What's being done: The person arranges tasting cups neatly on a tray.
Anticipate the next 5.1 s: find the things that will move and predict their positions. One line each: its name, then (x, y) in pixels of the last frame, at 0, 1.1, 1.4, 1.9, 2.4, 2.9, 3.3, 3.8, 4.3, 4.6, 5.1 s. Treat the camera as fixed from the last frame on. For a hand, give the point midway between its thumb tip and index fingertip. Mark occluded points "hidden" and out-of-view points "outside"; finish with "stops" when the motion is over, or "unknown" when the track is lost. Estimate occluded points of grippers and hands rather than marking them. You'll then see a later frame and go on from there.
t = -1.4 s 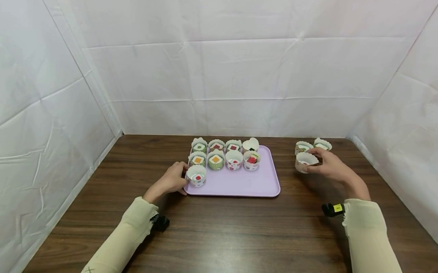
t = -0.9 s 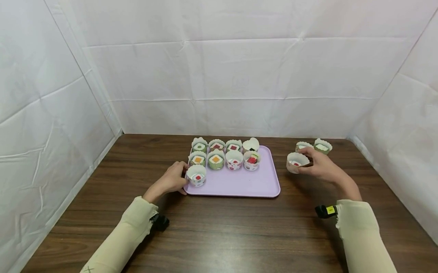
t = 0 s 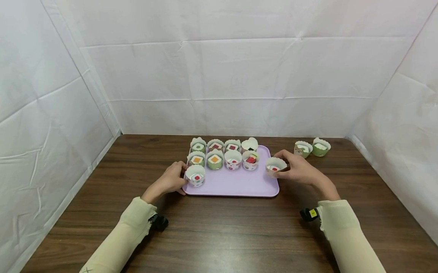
floral paper cup with red-dot sweet: (275, 167) (255, 172) (251, 172) (239, 172) (222, 174) (218, 175) stops
right hand: (273, 165) (253, 171) (249, 170) (237, 170) (222, 172) (219, 173) (218, 174) (218, 172) (224, 172) (228, 168) (239, 158)

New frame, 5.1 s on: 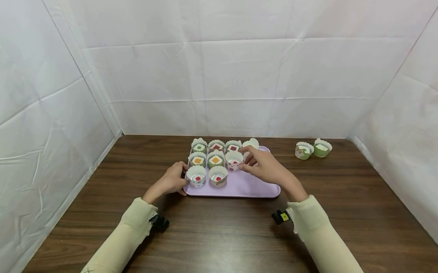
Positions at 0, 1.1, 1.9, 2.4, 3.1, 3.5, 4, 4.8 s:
floral paper cup with green-dot sweet: (305, 151) (305, 151) (305, 151) (304, 153) (306, 159) (308, 159) (307, 154) (296, 159)
right hand: (240, 159) (293, 145) (302, 149) (303, 155) (303, 161) (305, 160) (305, 150) (292, 154)

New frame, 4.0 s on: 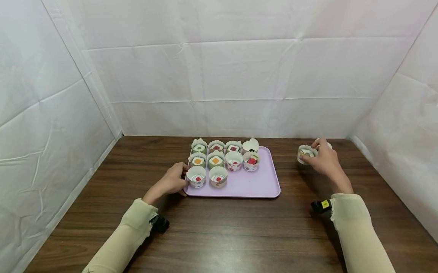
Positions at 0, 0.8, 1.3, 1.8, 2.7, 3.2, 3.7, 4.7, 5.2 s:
floral paper cup with green-dot sweet: (307, 154) (296, 159) (284, 164) (274, 169) (258, 178) (249, 180) (244, 178) (239, 177) (238, 178)
right hand: (305, 150) (291, 154) (280, 161) (270, 167) (254, 176) (245, 176) (242, 176) stops

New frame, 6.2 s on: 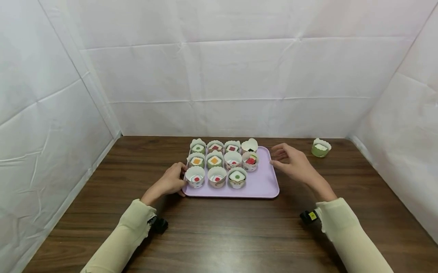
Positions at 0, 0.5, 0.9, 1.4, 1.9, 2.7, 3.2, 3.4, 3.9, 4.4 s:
green paper cup with white sweet: (321, 148) (321, 148) (321, 148) (320, 148) (321, 148) (322, 149) (321, 149) (318, 150) (306, 156) (297, 161)
right hand: (272, 155) (302, 147) (317, 142) (317, 142) (317, 145) (321, 147) (319, 147) (316, 148) (303, 152) (294, 159)

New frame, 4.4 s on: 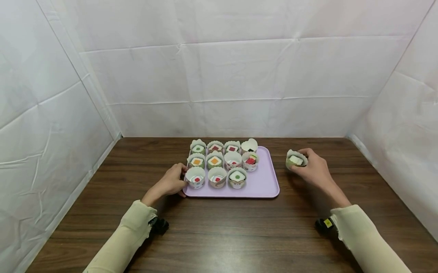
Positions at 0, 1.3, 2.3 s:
green paper cup with white sweet: (296, 161) (270, 170) (257, 176)
right hand: (294, 158) (269, 167) (256, 174)

